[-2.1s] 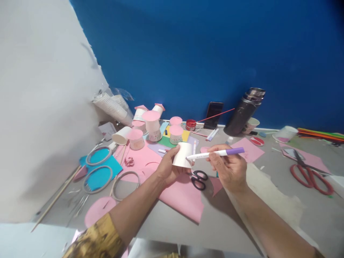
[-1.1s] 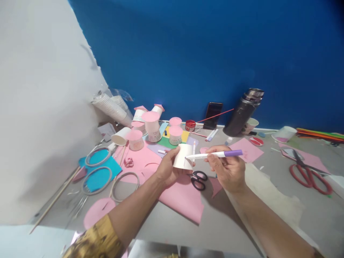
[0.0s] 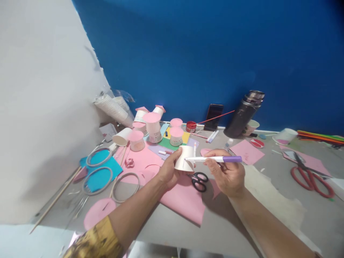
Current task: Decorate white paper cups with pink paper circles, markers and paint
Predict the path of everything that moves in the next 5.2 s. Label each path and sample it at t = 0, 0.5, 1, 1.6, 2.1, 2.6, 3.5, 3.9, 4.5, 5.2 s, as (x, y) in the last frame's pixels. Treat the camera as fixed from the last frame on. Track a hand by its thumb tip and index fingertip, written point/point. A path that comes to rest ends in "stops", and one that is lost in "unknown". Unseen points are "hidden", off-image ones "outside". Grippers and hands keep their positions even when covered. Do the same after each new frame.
white marker with purple end: (213, 159) (214, 159) (216, 158) (220, 158) (221, 156) (222, 156) (220, 160) (218, 161) (222, 157) (221, 157)
right hand: (207, 159)/(206, 159) (207, 160)/(206, 158) (210, 158)/(208, 158) (213, 157)/(211, 157) (214, 154)/(213, 156) (214, 154)/(213, 156) (213, 158)/(211, 160) (213, 160)/(211, 164) (215, 154)/(213, 156) (215, 155)/(212, 157)

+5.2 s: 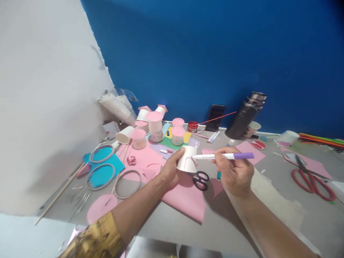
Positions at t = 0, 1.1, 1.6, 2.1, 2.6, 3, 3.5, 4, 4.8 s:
white marker with purple end: (223, 156) (221, 159) (223, 156) (217, 162) (214, 162) (220, 157) (221, 157) (221, 161) (220, 157)
right hand: (216, 154)/(214, 156) (216, 156)/(214, 159) (216, 156)/(215, 157) (211, 161)/(209, 164) (209, 160)/(208, 164) (214, 155)/(212, 157) stops

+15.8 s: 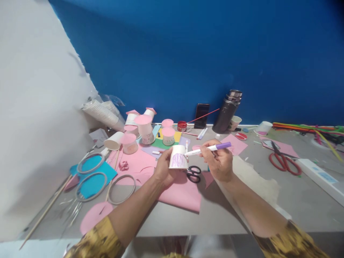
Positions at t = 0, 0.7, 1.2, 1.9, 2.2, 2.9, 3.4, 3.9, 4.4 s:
white paper cup with purple drawing: (178, 157) (178, 157) (178, 157) (179, 159) (179, 158) (175, 152) (171, 150) stops
white marker with purple end: (209, 149) (207, 151) (205, 154) (207, 152) (207, 152) (211, 139) (195, 151) (193, 157) (192, 159)
left hand: (174, 147)/(183, 148) (174, 148)/(183, 148) (174, 148)/(181, 149) (175, 148)/(181, 149) (174, 148)/(180, 149) (168, 144)/(173, 143) (164, 141)/(170, 142) stops
right hand: (201, 147)/(201, 151) (201, 150)/(201, 155) (200, 151)/(199, 156) (201, 150)/(200, 154) (201, 149)/(200, 153) (206, 140)/(204, 135) (199, 158)/(191, 152) (196, 164)/(191, 159) (199, 159)/(193, 154)

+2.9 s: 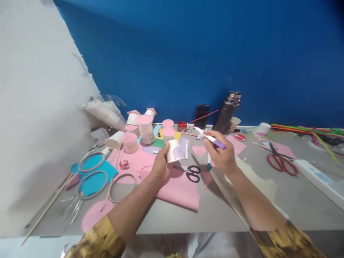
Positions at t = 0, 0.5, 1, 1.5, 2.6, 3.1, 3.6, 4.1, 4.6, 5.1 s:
white paper cup with purple drawing: (175, 151) (171, 149) (172, 150) (171, 150) (175, 153) (184, 157) (184, 156) (189, 160) (188, 164) (189, 163)
white marker with purple end: (210, 138) (195, 151) (193, 157) (192, 159) (189, 161) hidden hidden hidden hidden hidden
small white glue bottle: (216, 138) (216, 138) (216, 138) (216, 138) (213, 132) (214, 133) (209, 137) (207, 140) (204, 152) (211, 143)
left hand: (168, 143)/(173, 143) (164, 141)/(170, 142) (166, 142)/(172, 143) (166, 142)/(172, 143) (169, 143)/(177, 145) (183, 152)/(185, 147) (190, 159)/(185, 147) (195, 167)/(192, 153) (198, 171)/(199, 157) (196, 168)/(196, 155)
right hand: (206, 140)/(204, 135) (198, 158)/(191, 152) (195, 164)/(190, 159) (199, 159)/(193, 154) (211, 129)/(209, 131) (205, 139)/(206, 138) (201, 143)/(201, 143) (198, 145)/(200, 146) (196, 158)/(196, 158) (201, 151)/(202, 153)

